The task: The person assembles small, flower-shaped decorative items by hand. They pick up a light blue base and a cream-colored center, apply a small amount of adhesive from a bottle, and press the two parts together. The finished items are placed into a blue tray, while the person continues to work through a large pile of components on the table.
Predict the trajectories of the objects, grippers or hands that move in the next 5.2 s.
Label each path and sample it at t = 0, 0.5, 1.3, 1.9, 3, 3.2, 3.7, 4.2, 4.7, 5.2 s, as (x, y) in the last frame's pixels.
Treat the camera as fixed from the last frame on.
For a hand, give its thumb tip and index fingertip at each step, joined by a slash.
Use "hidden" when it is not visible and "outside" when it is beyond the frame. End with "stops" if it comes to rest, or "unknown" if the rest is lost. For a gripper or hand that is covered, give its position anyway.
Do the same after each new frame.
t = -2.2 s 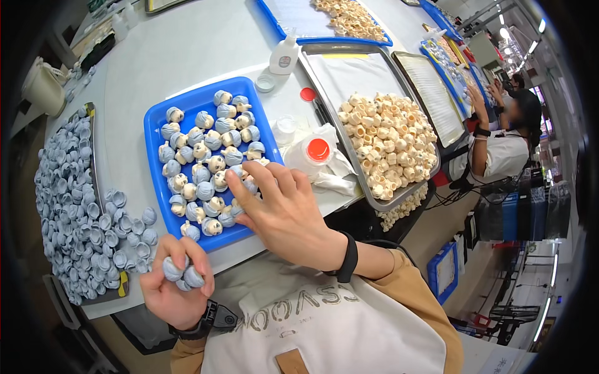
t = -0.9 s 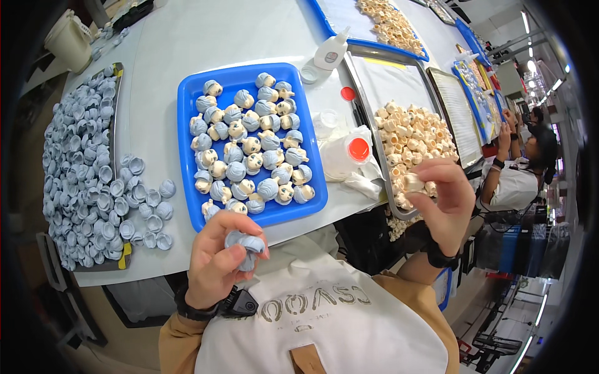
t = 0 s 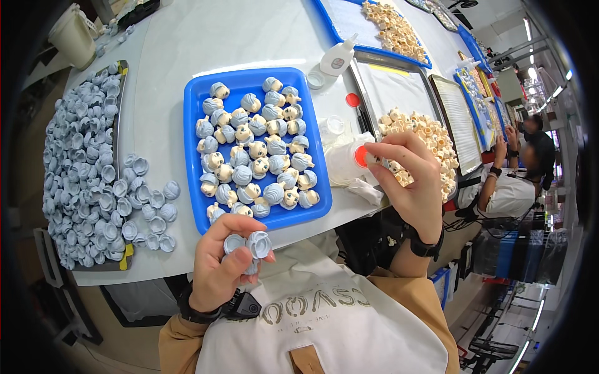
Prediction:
handful of light blue caps: (248, 249) (253, 250) (240, 258) (200, 262) (241, 251) (240, 253) (252, 263) (249, 264) (248, 255) (244, 255)
cream doll head: (373, 158) (369, 207) (274, 255) (290, 202) hidden hidden hidden hidden hidden hidden
cream doll head: hidden hidden hidden hidden (427, 168) (434, 170) (286, 246) (271, 247) (258, 247) (266, 252)
left hand: (245, 250)/(257, 229) (249, 255)/(265, 228) (257, 251)/(261, 247) (162, 240)/(205, 249) (225, 249)/(242, 225) (223, 248)/(247, 226) (272, 261)/(277, 232) (261, 271)/(257, 236) (253, 257)/(249, 229) (257, 257)/(247, 229)
right hand: (377, 166)/(373, 147) (365, 214)/(372, 195) (268, 270)/(267, 233) (286, 227)/(273, 200) (426, 169)/(430, 160) (435, 169)/(438, 160) (307, 256)/(278, 256) (282, 262)/(274, 236) (275, 264)/(265, 246) (277, 269)/(271, 246)

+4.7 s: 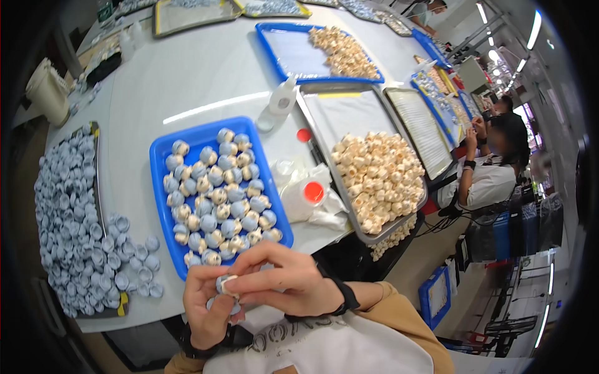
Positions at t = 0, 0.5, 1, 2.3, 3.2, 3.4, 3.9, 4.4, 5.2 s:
handful of light blue caps: (223, 294) (220, 294) (221, 295) (221, 291) (213, 304) (210, 309) (175, 292) (216, 300) (225, 296)
cream doll head: (230, 285) (236, 290) (339, 207) (277, 276) (247, 282) (250, 288) (220, 218) stops
cream doll head: hidden hidden hidden hidden hidden hidden hidden (383, 185) (322, 191)
left hand: (226, 295)/(221, 271) (229, 295)/(220, 271) (204, 295)/(231, 275) (230, 299)/(227, 261) (244, 298)/(230, 278) (238, 298)/(225, 277) (170, 294)/(171, 278) (201, 292)/(235, 273) (224, 294)/(240, 275)
right hand: (245, 299)/(231, 285) (248, 303)/(237, 284) (331, 223)/(332, 200) (276, 289)/(272, 262) (245, 306)/(234, 268) (245, 302)/(235, 271) (283, 235)/(274, 205) (379, 184)/(387, 177) (325, 193)/(327, 182)

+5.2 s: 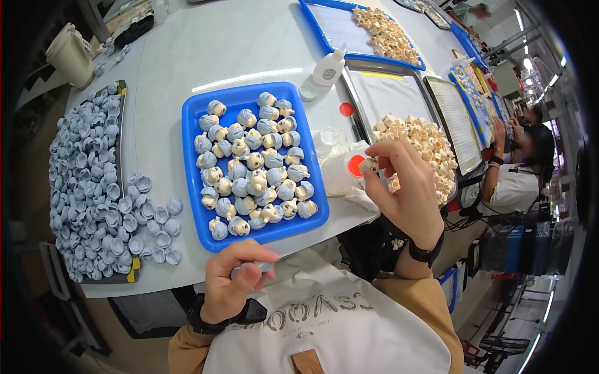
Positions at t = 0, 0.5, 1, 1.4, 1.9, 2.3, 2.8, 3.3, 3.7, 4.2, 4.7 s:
handful of light blue caps: (251, 269) (256, 264) (253, 262) (242, 266) (234, 267) (216, 253) (250, 253) (257, 260) (256, 261) (265, 262) (264, 261)
cream doll head: (368, 166) (365, 167) (359, 195) (278, 261) (269, 258) (282, 181) (272, 188) stops
cream doll head: hidden hidden hidden hidden hidden hidden (422, 169) (393, 210) (278, 252) (311, 251) (369, 166)
left hand: (252, 267)/(269, 247) (266, 274)/(271, 241) (260, 272)/(256, 242) (274, 277)/(263, 245) (251, 263)/(258, 251) (218, 259)/(209, 232) (239, 258)/(249, 223) (273, 276)/(273, 240) (265, 268)/(273, 239) (272, 267)/(273, 229) (275, 270)/(276, 238)
right hand: (370, 169)/(373, 157) (367, 170)/(373, 162) (350, 215)/(366, 193) (286, 276)/(283, 251) (275, 268)/(272, 240) (291, 203)/(263, 169) (420, 173)/(423, 161) (390, 217)/(393, 194) (287, 267)/(273, 242) (322, 246)/(319, 222) (370, 170)/(373, 155)

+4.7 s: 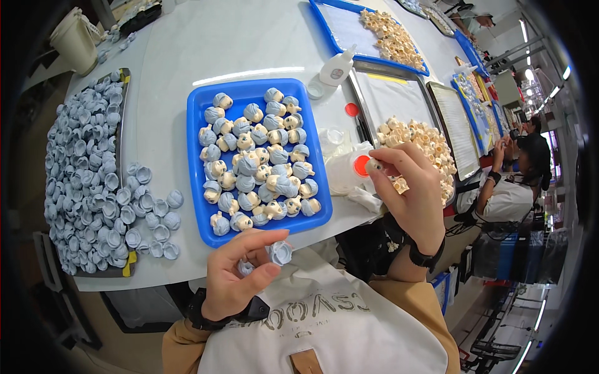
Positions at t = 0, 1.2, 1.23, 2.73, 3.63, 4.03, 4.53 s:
handful of light blue caps: (267, 258) (250, 266) (250, 266) hidden (291, 261) (285, 259) (273, 254)
cream doll head: (374, 166) (294, 253) (292, 253) (262, 197) stops
cream doll head: hidden hidden hidden hidden (321, 259) (324, 223) (370, 165)
left hand: (278, 267)/(279, 235) (281, 270)/(273, 236) (281, 270)/(273, 237) (213, 252)/(229, 250) (282, 264)/(303, 240) (279, 274)/(287, 244) (269, 270)/(268, 226)
right hand: (375, 170)/(378, 156) (308, 261)/(299, 247) (306, 260)/(296, 246) (352, 197)/(354, 177) (323, 270)/(329, 245) (331, 232)/(332, 207) (372, 171)/(373, 156)

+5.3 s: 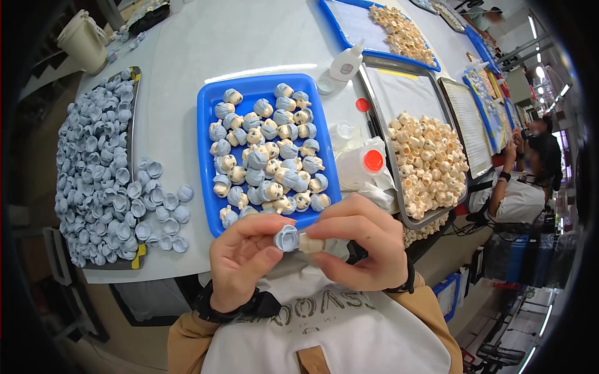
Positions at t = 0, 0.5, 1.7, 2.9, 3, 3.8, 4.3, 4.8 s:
cream doll head: (310, 243) (293, 239) (288, 242) hidden hidden hidden hidden hidden
left hand: (275, 252)/(278, 224) (277, 252)/(273, 223) (277, 252)/(259, 201) (66, 226)/(50, 199) (64, 213)/(51, 189) (83, 170)/(67, 160) (81, 173)/(65, 162) (85, 164)/(66, 149)
right hand: (320, 253)/(317, 230) (301, 252)/(294, 232) (287, 256)/(281, 222) (295, 222)/(283, 179) (296, 222)/(283, 180) (299, 223)/(288, 187) (295, 224)/(283, 187) unknown

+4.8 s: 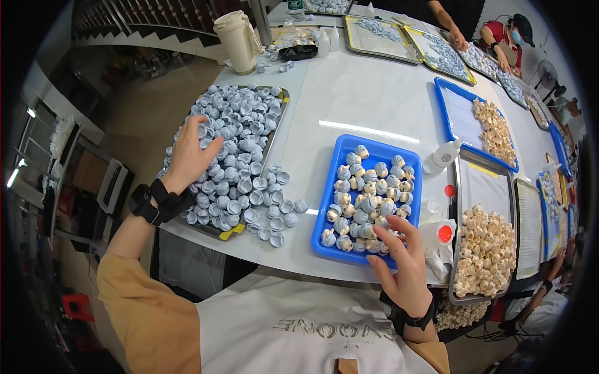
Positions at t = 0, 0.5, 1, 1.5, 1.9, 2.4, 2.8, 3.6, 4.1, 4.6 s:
pile of light blue caps: (229, 159) (229, 160) (232, 159) (226, 161) (233, 160) (239, 160) (246, 160) (243, 163) (243, 162) (253, 168)
left hand: (217, 140)/(204, 119) (234, 143)/(225, 123) (275, 159)/(267, 138) (207, 107)/(197, 93) (230, 108)/(218, 95) (248, 118)/(238, 100) (292, 156)/(292, 141) (243, 104)/(232, 94) (258, 128)/(253, 117) (285, 111)/(284, 109)

